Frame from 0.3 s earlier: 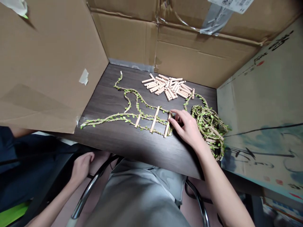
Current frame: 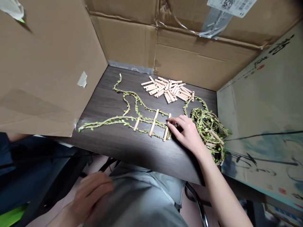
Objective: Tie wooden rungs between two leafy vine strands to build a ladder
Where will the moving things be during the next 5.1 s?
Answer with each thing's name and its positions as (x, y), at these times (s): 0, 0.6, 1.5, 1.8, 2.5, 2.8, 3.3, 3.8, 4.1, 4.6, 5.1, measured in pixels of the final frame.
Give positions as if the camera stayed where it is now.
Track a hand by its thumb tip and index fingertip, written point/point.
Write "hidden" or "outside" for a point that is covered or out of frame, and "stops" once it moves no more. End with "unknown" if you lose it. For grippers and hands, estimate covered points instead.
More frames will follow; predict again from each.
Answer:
right hand: (169, 125)/(167, 122) (165, 129)/(165, 121) (165, 129)/(164, 122) (165, 129)/(164, 123) (165, 129)/(165, 124) (165, 128)/(165, 124) (164, 124)/(167, 125) (165, 121)/(168, 124) (165, 122)/(168, 124) (168, 127)/(167, 123) (165, 130)/(166, 125)

